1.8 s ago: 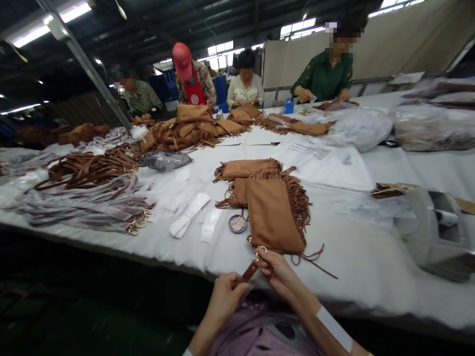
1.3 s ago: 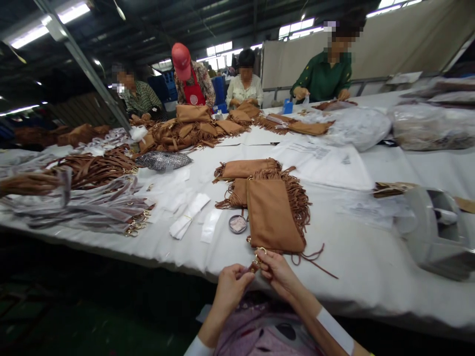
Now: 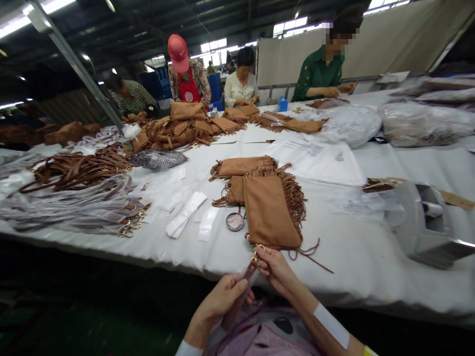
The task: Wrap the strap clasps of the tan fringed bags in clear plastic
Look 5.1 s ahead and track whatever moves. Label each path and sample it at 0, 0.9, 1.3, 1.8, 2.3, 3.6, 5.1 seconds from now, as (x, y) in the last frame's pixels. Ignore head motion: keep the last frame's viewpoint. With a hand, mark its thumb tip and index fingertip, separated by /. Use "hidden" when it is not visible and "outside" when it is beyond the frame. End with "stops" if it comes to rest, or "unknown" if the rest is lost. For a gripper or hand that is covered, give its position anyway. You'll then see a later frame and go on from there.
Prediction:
plastic-sleeved brown strap with gold clasps: (245, 282) (244, 268) (244, 268) (247, 274) (240, 289) (221, 288) (239, 293)
left hand: (248, 278)/(251, 293) (244, 274)/(240, 279) (243, 272)/(240, 282) (252, 283)/(246, 285) (252, 257)/(251, 266) (204, 320)/(210, 332) (250, 257)/(253, 276)
right hand: (257, 246)/(257, 255) (257, 248)/(257, 255) (257, 247)/(257, 255) (256, 246)/(257, 256) (256, 245)/(256, 256) (244, 253)/(247, 251) (259, 243)/(257, 254)

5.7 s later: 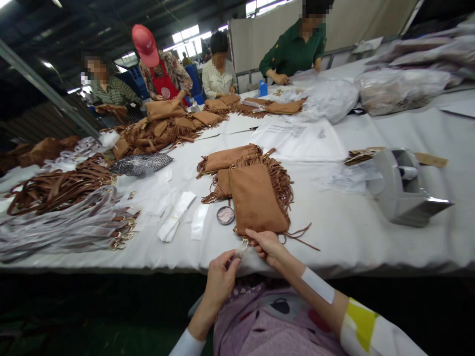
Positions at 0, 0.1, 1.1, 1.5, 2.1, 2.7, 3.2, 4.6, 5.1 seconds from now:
plastic-sleeved brown strap with gold clasps: (237, 257) (237, 256) (231, 279) (231, 278) (235, 285) (234, 283) (241, 257) stops
left hand: (240, 258)/(242, 253) (242, 258)/(244, 256) (243, 235)/(241, 247) (246, 236)/(245, 247) (241, 248)/(240, 257) (238, 242)/(243, 251) (240, 250)/(239, 246) (243, 260)/(239, 279) unknown
right hand: (246, 230)/(252, 239) (245, 231)/(253, 238) (257, 227)/(258, 238) (246, 232)/(253, 247) (250, 223)/(250, 237) (239, 244)/(249, 255) (240, 249)/(247, 257) (433, 200)/(433, 199) unknown

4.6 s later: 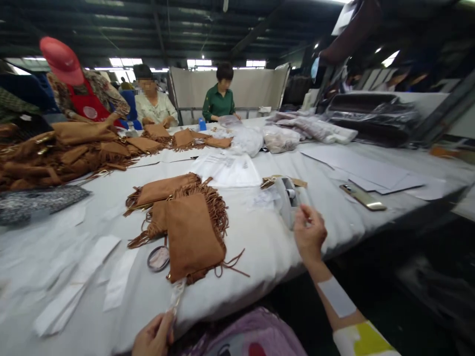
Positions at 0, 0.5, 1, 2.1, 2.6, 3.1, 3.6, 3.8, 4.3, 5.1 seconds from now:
tan fringed bag: (193, 235) (193, 235) (193, 235) (193, 235) (193, 235) (193, 235) (193, 235) (193, 235) (193, 235) (201, 225)
plastic-sleeved brown strap with gold clasps: (174, 306) (173, 307) (172, 309) (175, 303) (173, 303) (168, 329) (167, 342) (167, 344) (177, 306) (239, 288)
piece of clear tape: hidden hidden (306, 235) (175, 298) (173, 303) (175, 301) (175, 299) (175, 299) (177, 299) hidden

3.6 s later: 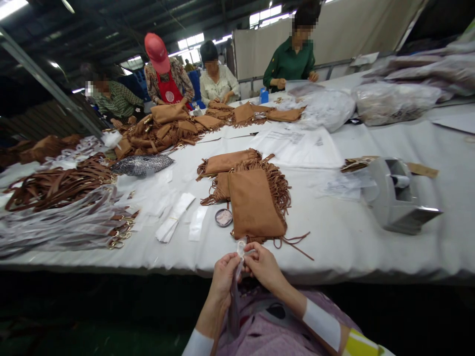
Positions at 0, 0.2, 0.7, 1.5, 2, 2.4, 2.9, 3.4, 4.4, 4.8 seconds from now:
tan fringed bag: (255, 204) (255, 204) (255, 204) (268, 201) stops
plastic-sleeved brown strap with gold clasps: (235, 282) (236, 284) (243, 261) (308, 271) (275, 252) (277, 253) (273, 252) (272, 254) (273, 255) (277, 258)
small clear plastic piece: hidden hidden hidden hidden hidden hidden hidden hidden (187, 204) (233, 235)
left hand: (242, 254)/(241, 255) (242, 254)/(241, 256) (243, 255)/(236, 253) (262, 236)/(267, 232) (264, 247)/(268, 256) (232, 224)/(227, 214) (197, 218)/(194, 217) (198, 219)/(197, 225) (180, 200)/(186, 198) (229, 224)/(236, 222)
right hand: (244, 256)/(245, 250) (245, 255)/(245, 253) (246, 255)/(246, 244) (267, 235)/(279, 243) (271, 242)/(274, 261) (267, 240)/(269, 252) (266, 243)/(264, 249) stops

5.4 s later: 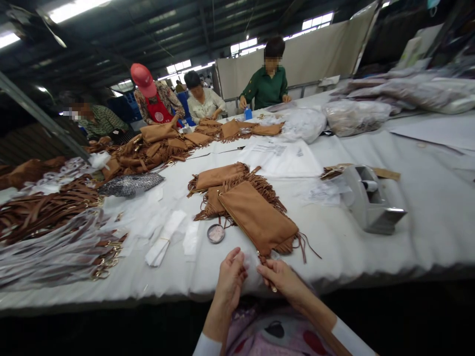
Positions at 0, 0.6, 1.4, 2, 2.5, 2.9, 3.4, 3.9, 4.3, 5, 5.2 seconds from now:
tan fringed bag: (258, 216) (258, 216) (258, 216) (258, 216) (255, 224) stops
plastic-sleeved brown strap with gold clasps: (269, 277) (267, 275) (256, 285) (255, 274) (251, 294) (249, 293) (250, 288) (251, 292) (252, 293) (253, 289) (254, 286)
small clear plastic piece: (246, 267) (244, 284) (250, 295) (249, 287) (248, 317) (244, 318) (243, 308) (251, 289) (253, 287) (257, 279) (258, 276)
left hand: (244, 252)/(244, 249) (247, 270)/(246, 278) (251, 305)/(249, 311) (256, 288)/(253, 298) (252, 299)/(247, 316) (252, 296)/(247, 309) (251, 281)/(245, 299) (256, 272)/(261, 276) (260, 276)/(259, 277) (263, 265)/(259, 274) (261, 261)/(260, 276)
right hand: (255, 264)/(263, 277) (263, 273)/(262, 280) (252, 275)/(256, 288) (248, 275)/(262, 290) (260, 264)/(263, 268) (254, 267)/(262, 276) (257, 262)/(264, 271) (256, 263)/(266, 273) (262, 254)/(274, 275) stops

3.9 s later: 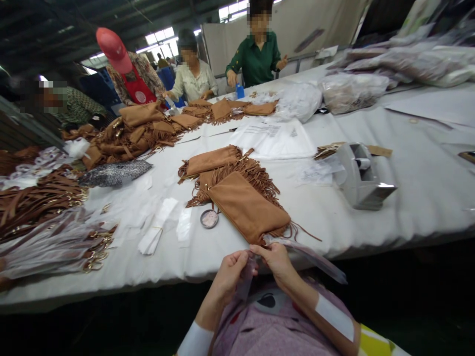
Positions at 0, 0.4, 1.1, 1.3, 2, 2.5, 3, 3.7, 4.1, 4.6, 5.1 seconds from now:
small clear plastic piece: (246, 269) (247, 267) (251, 259) (252, 256) (248, 262) (248, 263) (246, 265) (247, 261) (248, 261) (245, 266) (248, 267)
left hand: (250, 253)/(255, 256) (254, 257)/(253, 257) (257, 246)/(253, 255) (255, 243)/(254, 256) (249, 249)/(250, 257) (248, 255)/(246, 263) (245, 255)/(247, 263) (248, 267)/(248, 257) (243, 275)/(249, 258) (243, 277)/(243, 262) (237, 258)/(242, 263)
right hand: (251, 245)/(260, 253) (256, 236)/(268, 255) (257, 238)/(269, 255) (256, 237)/(268, 257) (250, 256)/(260, 268) (251, 255)/(260, 268) (247, 254)/(254, 268) (248, 257)/(251, 266) (249, 257)/(254, 264) (244, 254)/(250, 263) (248, 252)/(256, 261)

